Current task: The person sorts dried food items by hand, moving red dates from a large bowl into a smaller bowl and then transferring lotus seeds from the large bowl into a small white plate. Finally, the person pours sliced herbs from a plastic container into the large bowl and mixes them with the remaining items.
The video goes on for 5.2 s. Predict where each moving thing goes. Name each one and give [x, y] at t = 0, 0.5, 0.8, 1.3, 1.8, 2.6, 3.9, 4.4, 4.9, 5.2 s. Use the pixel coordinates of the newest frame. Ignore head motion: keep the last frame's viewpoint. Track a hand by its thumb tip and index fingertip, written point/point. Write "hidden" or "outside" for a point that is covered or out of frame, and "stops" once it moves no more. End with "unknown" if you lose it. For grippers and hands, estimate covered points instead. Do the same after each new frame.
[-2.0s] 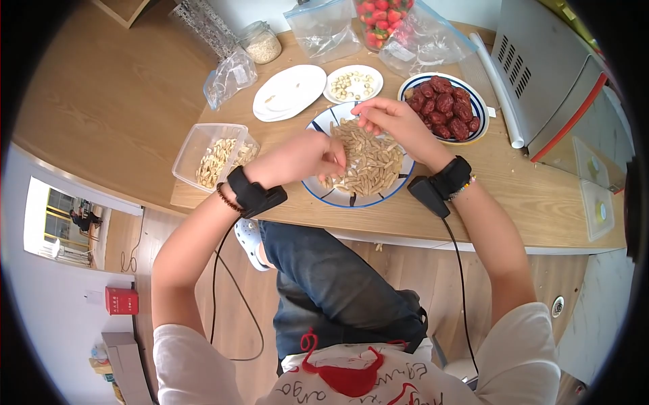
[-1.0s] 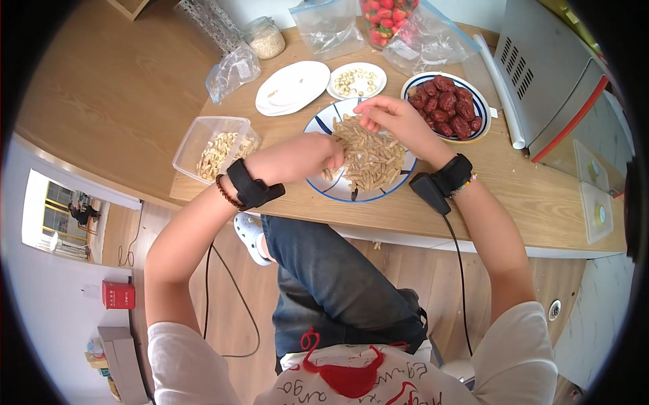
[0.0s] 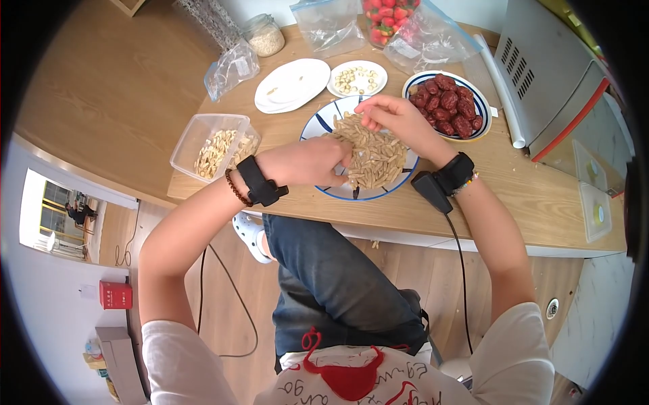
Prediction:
left hand: [342, 177]/[340, 164] [352, 172]/[350, 159] [348, 165]/[341, 160] [268, 99]/[265, 114] [215, 132]/[214, 124] [334, 167]/[334, 162] [341, 164]/[340, 162] [324, 137]/[327, 136] [198, 142]/[196, 140] [246, 128]/[248, 121]
right hand: [369, 111]/[357, 114] [370, 112]/[357, 114] [369, 112]/[357, 114] [370, 114]/[357, 117] [367, 116]/[356, 118] [369, 114]/[357, 116] [369, 114]/[358, 115] [368, 115]/[358, 116] [358, 157]/[352, 154] [359, 165]/[355, 159]

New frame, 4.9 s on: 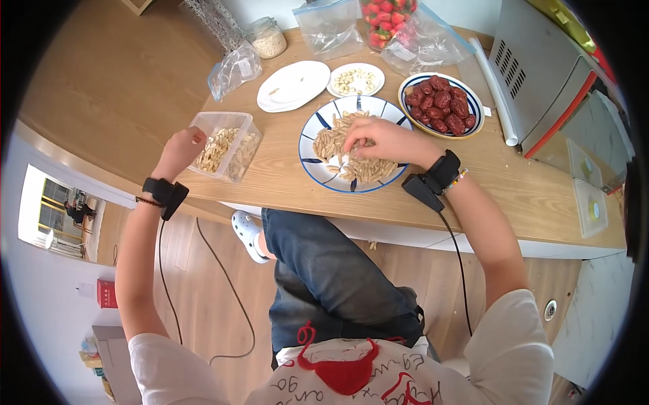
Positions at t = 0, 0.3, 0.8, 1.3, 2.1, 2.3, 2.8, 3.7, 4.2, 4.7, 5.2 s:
left hand: [203, 138]/[200, 136] [250, 123]/[252, 117] [340, 159]/[347, 150] [337, 157]/[343, 146] [352, 154]/[350, 143] [356, 153]/[356, 142] [350, 142]/[350, 135] [344, 159]/[348, 152] [349, 159]/[346, 154] [340, 152]/[340, 148] [358, 115]/[355, 111]
right hand: [355, 152]/[350, 150] [356, 160]/[352, 154] [367, 155]/[370, 148] [363, 164]/[364, 157] [366, 131]/[361, 132] [369, 126]/[367, 127] [366, 122]/[366, 124] [361, 157]/[362, 148] [361, 159]/[366, 151] [370, 104]/[367, 113] [372, 97]/[361, 112]

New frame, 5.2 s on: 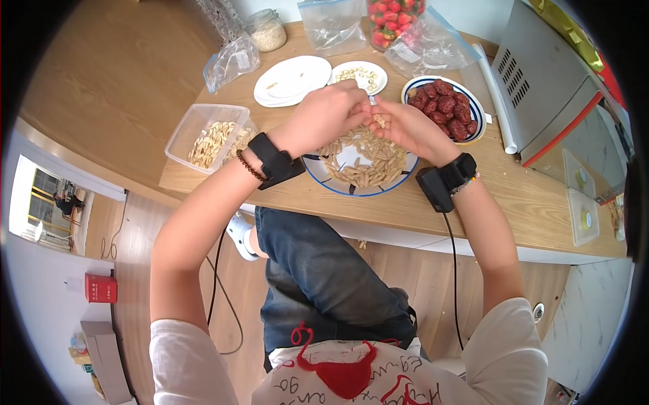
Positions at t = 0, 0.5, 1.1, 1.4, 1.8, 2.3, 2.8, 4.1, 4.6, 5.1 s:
left hand: [363, 116]/[360, 111] [358, 112]/[363, 103] [357, 138]/[353, 129] [361, 133]/[359, 121] [356, 147]/[352, 136] [360, 142]/[343, 140] [374, 94]/[358, 108] [352, 140]/[356, 128] [350, 142]/[351, 134] [350, 135]/[350, 126]
right hand: [378, 98]/[365, 112] [389, 92]/[385, 100] [386, 94]/[381, 104] [384, 94]/[382, 105] [383, 95]/[379, 105] [383, 95]/[378, 107] [380, 98]/[365, 110] [373, 108]/[367, 119] stops

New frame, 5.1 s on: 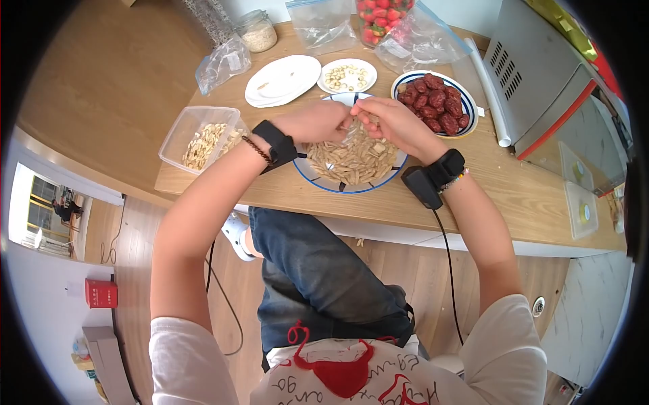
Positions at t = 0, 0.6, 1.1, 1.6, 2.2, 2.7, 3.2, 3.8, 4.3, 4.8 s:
handful of dried beige herb pieces: [372, 119] [386, 110] [387, 113] [383, 119] [391, 115] [389, 114] [380, 118] [384, 115] stops
left hand: [340, 132]/[339, 123] [346, 102]/[346, 93] [347, 119]/[347, 115] [360, 87]/[358, 82] [366, 122]/[361, 113] [355, 124]/[352, 118] [367, 104]/[363, 98] [353, 131]/[351, 122] [351, 138]/[351, 132] [350, 123]/[346, 120]
right hand: [361, 103]/[354, 115] [377, 88]/[369, 102] [376, 92]/[373, 103] [379, 99]/[360, 101] [382, 92]/[386, 98] [381, 91]/[384, 98] [374, 96]/[360, 100] stops

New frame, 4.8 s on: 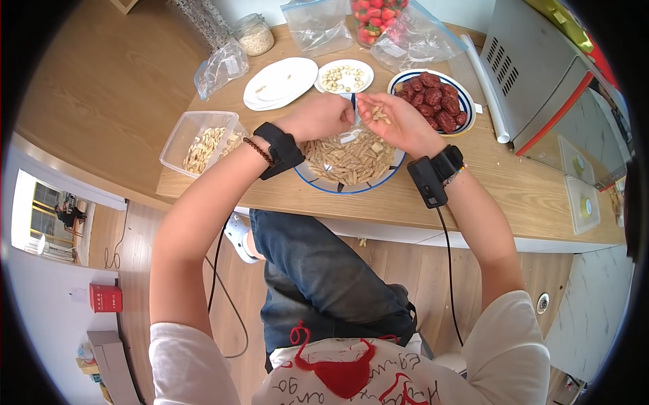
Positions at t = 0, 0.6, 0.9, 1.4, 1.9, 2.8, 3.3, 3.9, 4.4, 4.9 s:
left hand: [347, 124]/[343, 121] [354, 138]/[351, 131] [351, 135]/[348, 130] [350, 134]/[346, 119] [357, 139]/[352, 119] [349, 124]/[343, 120] [357, 105]/[357, 94] [351, 125]/[350, 121] [377, 156]/[378, 146] [368, 154]/[369, 147]

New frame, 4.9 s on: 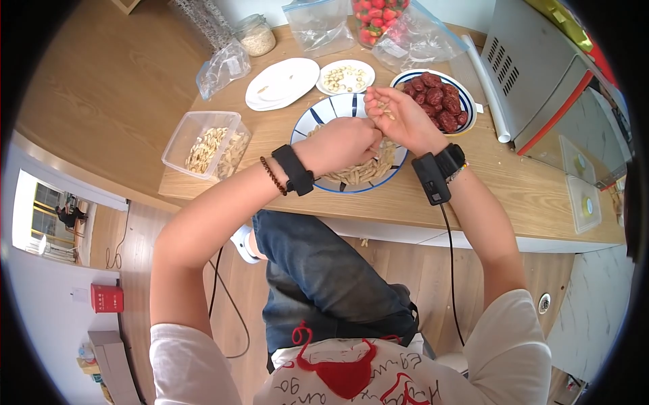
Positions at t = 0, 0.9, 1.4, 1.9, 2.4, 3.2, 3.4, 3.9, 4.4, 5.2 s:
left hand: [370, 153]/[371, 147] [370, 118]/[367, 117] [383, 147]/[383, 142] [378, 145]/[378, 141] [348, 111]/[338, 115] [356, 152]/[350, 147] [359, 156]/[356, 151] [344, 97]/[340, 92] [350, 123]/[343, 121] [373, 140]/[365, 137]
right hand: [378, 90]/[367, 93] [385, 83]/[391, 94] [387, 79]/[394, 93] [386, 81]/[391, 92] [380, 87]/[378, 94] [377, 93]/[369, 99] [376, 93]/[368, 99] [371, 95]/[363, 103] [381, 86]/[379, 93] [381, 87]/[383, 94]

